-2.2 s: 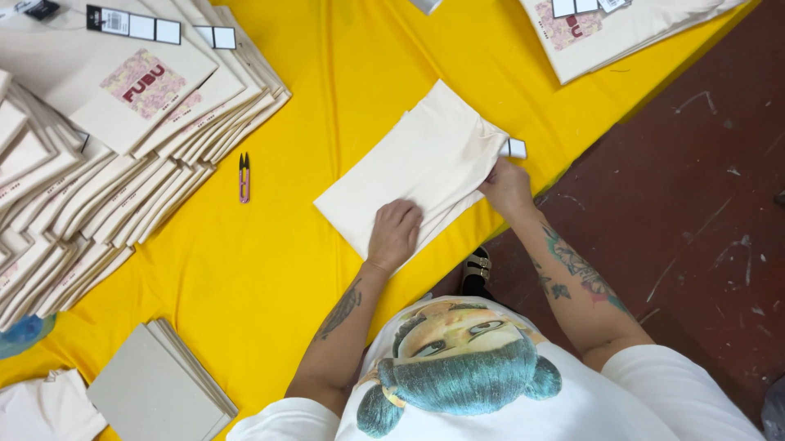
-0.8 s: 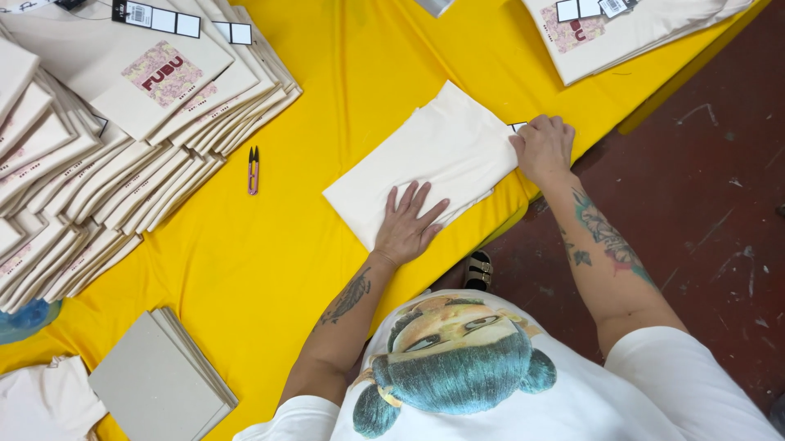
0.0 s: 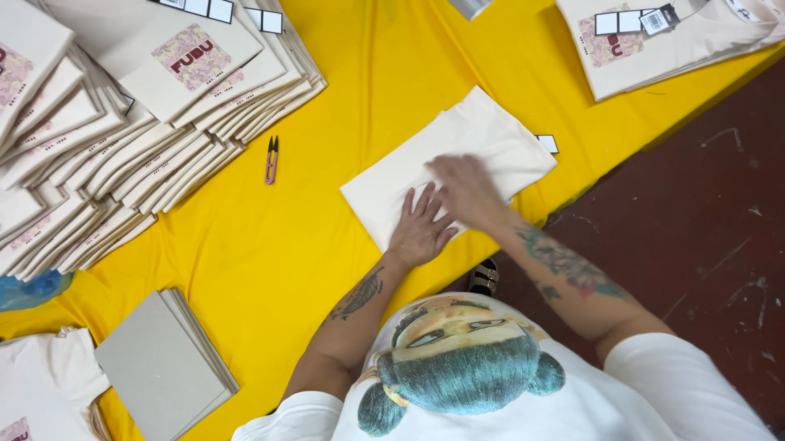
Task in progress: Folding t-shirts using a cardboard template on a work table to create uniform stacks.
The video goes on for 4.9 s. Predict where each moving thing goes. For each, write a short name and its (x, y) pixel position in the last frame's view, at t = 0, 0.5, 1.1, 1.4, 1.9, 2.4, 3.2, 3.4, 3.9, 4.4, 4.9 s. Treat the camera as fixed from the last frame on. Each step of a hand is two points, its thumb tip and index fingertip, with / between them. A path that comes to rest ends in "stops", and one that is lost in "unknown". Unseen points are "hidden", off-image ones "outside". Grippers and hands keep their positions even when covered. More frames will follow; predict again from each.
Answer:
cream FUBU t-shirt with hang tags: (448, 169) (447, 179) (434, 153) (398, 211) (393, 218) (393, 218) (397, 212) (395, 210) (386, 218) (376, 223) (367, 234)
left hand: (458, 231)/(463, 209) (391, 231)/(364, 209) (392, 189)/(392, 168) (355, 251)/(385, 246) (336, 261)/(348, 247) (380, 151)/(369, 148) (418, 166)/(386, 146) (416, 159)/(396, 144) (331, 243)/(347, 233) (396, 191)/(401, 185) (378, 190)/(372, 179)
right hand: (440, 185)/(439, 158) (479, 148)/(485, 120) (491, 134)/(485, 115) (533, 134)/(486, 128) (450, 224)/(461, 203) (457, 216)/(456, 208) (461, 217)/(458, 209) (461, 217)/(459, 209) (451, 178)/(458, 160) (407, 168)/(410, 154) (388, 190)/(379, 177)

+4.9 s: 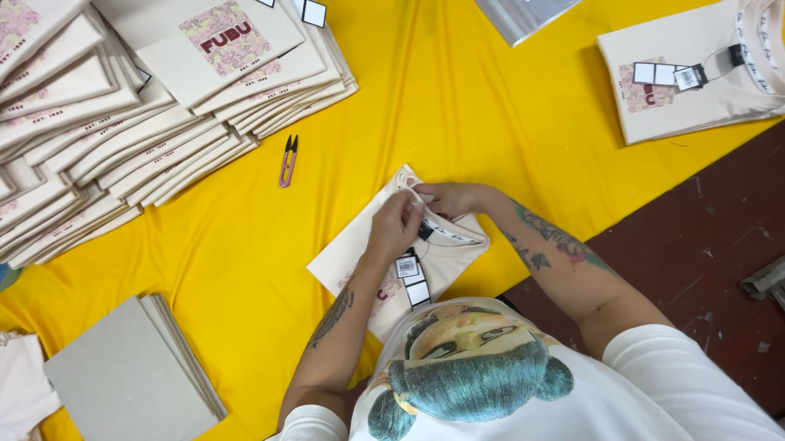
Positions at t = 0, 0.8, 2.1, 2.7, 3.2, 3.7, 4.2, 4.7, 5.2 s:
left hand: (420, 207)/(413, 194) (393, 195)/(386, 176) (381, 156)/(382, 146) (444, 234)/(449, 229) (452, 219)/(459, 215) (460, 225)/(460, 221) (405, 184)/(422, 179) (409, 163)/(412, 163) (405, 203)/(388, 186)
right hand: (421, 206)/(408, 190) (415, 209)/(402, 183) (381, 187)/(383, 192) (468, 232)/(461, 228) (455, 244)/(459, 237) (449, 237)/(443, 235) (439, 235)/(444, 229) (394, 173)/(384, 191) (436, 253)/(458, 210)

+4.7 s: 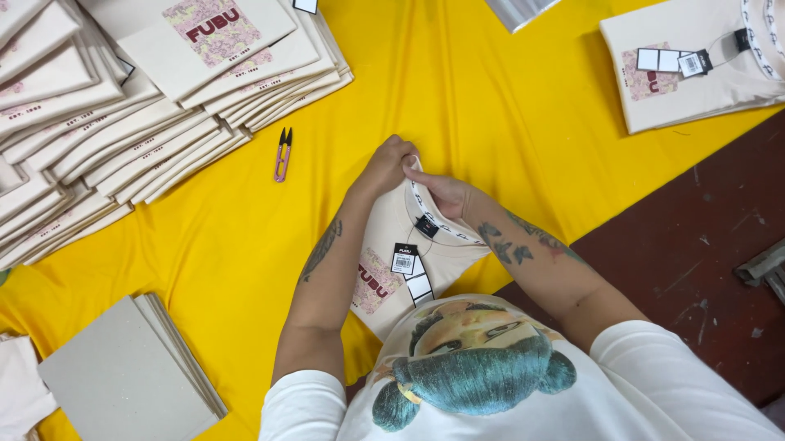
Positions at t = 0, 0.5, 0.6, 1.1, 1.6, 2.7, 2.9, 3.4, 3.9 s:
cream FUBU t-shirt with hang tags: (400, 251) (398, 255) (396, 258) (430, 187) stops
left hand: (414, 157)/(417, 158) (411, 199)/(393, 181) (409, 200)/(393, 190) (364, 196)/(362, 202) (336, 170)/(338, 174) (427, 184)/(416, 169) (413, 181)/(414, 168) (446, 170)/(445, 156) (451, 192)/(453, 191)
right hand: (399, 168)/(389, 186) (443, 250)/(465, 205) (451, 255)/(466, 226) (399, 235)/(396, 201) (397, 261)/(389, 222) (465, 191)/(451, 178) (462, 190)/(461, 174) (480, 186)/(486, 187) (479, 189)/(492, 189)

